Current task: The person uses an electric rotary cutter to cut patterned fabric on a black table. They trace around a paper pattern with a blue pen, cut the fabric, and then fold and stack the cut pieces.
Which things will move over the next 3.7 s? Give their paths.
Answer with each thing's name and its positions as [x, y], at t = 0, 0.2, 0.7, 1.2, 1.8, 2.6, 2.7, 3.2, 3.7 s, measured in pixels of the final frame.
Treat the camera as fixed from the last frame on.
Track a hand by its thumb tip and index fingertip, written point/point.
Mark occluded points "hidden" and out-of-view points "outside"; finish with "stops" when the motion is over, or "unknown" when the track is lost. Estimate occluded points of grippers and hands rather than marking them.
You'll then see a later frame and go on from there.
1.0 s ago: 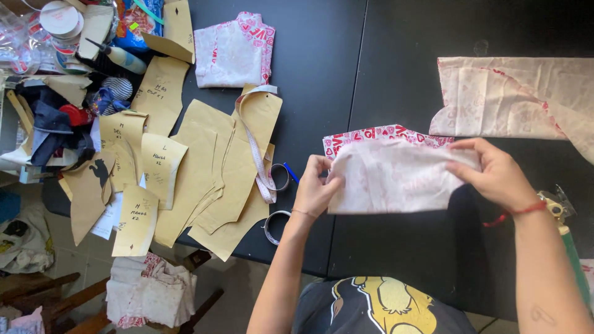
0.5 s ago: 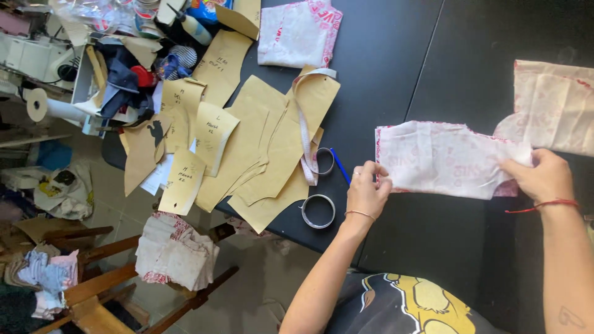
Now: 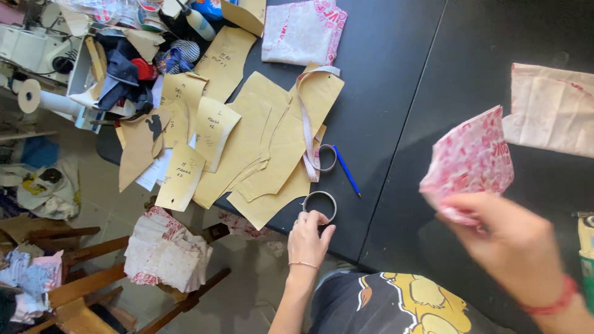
pink heart-print cut fabric pieces: [469, 165] [425, 199] [434, 196] stops
blue pen: [347, 170] [347, 170] [347, 170] [431, 212] [522, 266] [525, 261] [528, 263] [475, 285] [479, 274]
roll of masking tape: [320, 207] [320, 207] [321, 206] [358, 207] [420, 246] [433, 257] [433, 257] [400, 227] hidden
left hand: [332, 228]/[325, 225] [325, 241]/[318, 232] [302, 219]/[302, 211] [357, 222]/[350, 223] [412, 250]/[411, 266] [428, 267]/[417, 278] [426, 265]/[416, 277] [416, 241]/[407, 243] [346, 198]/[349, 195]
right hand: [446, 221]/[449, 203] [399, 248]/[396, 219] [353, 187]/[364, 179] [398, 204]/[392, 193] [518, 251]/[459, 234] [458, 238]/[462, 258] [467, 238]/[472, 260] [425, 244]/[426, 238] [435, 234]/[434, 231]

